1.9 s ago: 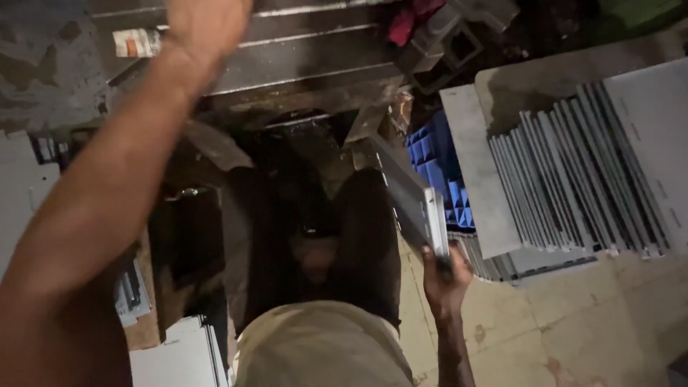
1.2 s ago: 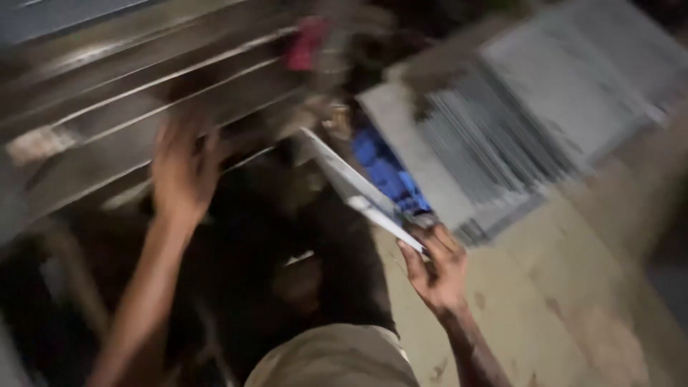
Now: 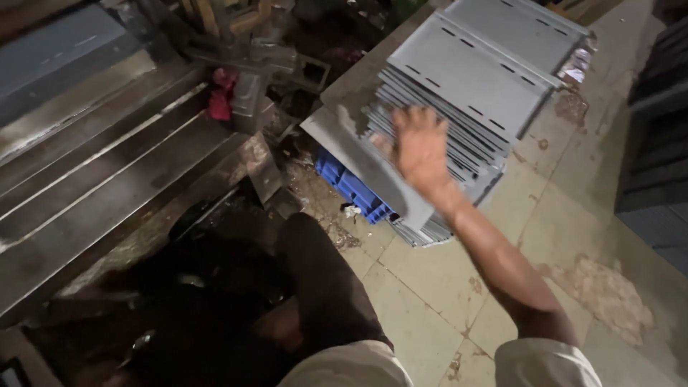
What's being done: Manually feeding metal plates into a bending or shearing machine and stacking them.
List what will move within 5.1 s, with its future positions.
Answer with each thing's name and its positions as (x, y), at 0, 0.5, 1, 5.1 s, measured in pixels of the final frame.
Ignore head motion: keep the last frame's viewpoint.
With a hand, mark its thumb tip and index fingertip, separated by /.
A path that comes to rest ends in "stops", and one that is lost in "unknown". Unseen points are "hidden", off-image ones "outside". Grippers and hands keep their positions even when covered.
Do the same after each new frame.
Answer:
grey slotted metal plate: (406, 157) (382, 208) (382, 208) hidden
grey slotted metal plate: (56, 52) (56, 52) (125, 199) hidden
right hand: (372, 140)/(393, 110) (110, 198)/(109, 152) (186, 229)/(138, 223) (35, 225)/(23, 173)

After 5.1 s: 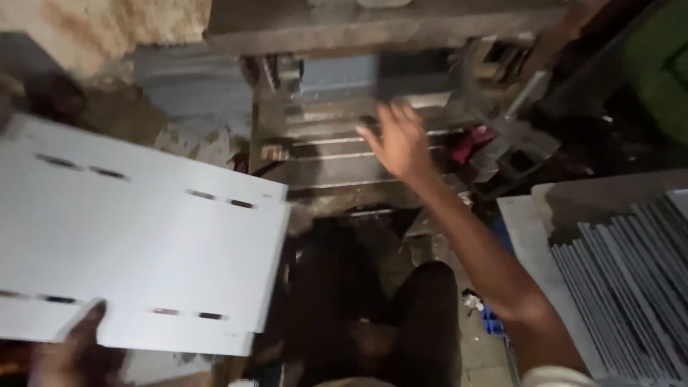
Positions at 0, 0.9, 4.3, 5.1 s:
grey slotted metal plate: (371, 73) (566, 232) (610, 319) hidden
grey slotted metal plate: (134, 242) (395, 93) (394, 83) (577, 247)
grey slotted metal plate: hidden (180, 235) (259, 261) (399, 118)
left hand: (105, 362)/(126, 348) (393, 113)/(388, 118) (211, 328)/(214, 322) (387, 137)/(387, 138)
right hand: (359, 129)/(379, 97) (560, 293)/(572, 297) (382, 132)/(401, 92) (569, 301)/(582, 299)

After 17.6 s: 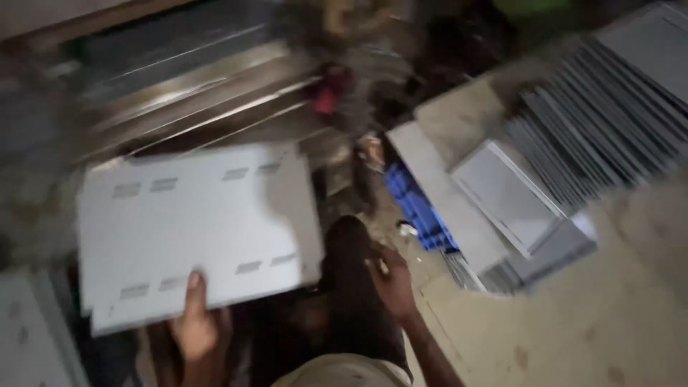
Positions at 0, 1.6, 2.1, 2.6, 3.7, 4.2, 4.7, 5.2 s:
grey slotted metal plate: (199, 234) hidden hidden hidden (149, 42) (149, 42) (149, 42) (143, 45)
grey slotted metal plate: (27, 333) (27, 333) (27, 333) (27, 333) outside outside outside (138, 311)
left hand: (199, 276)/(190, 261) (160, 142)/(159, 155) unknown
right hand: (365, 262)/(369, 245) (352, 282)/(351, 270) (347, 280)/(348, 266) (341, 287)/(342, 274) (315, 278)/(312, 265) (318, 287)/(315, 274) (313, 263)/(310, 250) (150, 96)/(147, 40)

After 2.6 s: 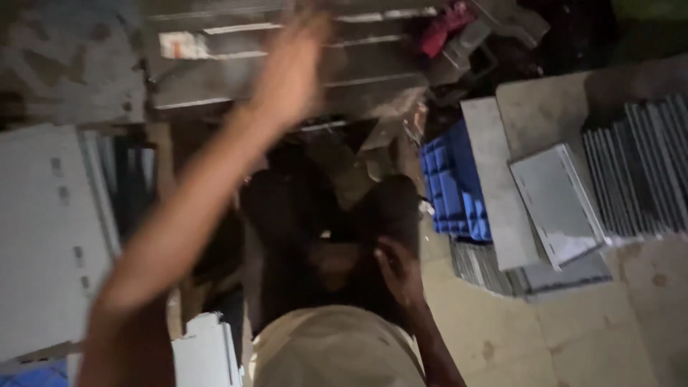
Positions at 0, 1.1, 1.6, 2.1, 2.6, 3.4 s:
grey slotted metal plate: hidden outside outside outside outside (517, 179)
grey slotted metal plate: (45, 236) (2, 233) outside outside (227, 191) outside
left hand: (338, 59)/(330, 34) (74, 240)/(28, 214) (136, 212)/(40, 204) outside (209, 235)/(211, 231) outside
right hand: (379, 251)/(382, 239) (357, 232)/(357, 219) (355, 241)/(356, 228) (364, 217)/(365, 204) outside (504, 234)/(530, 237)

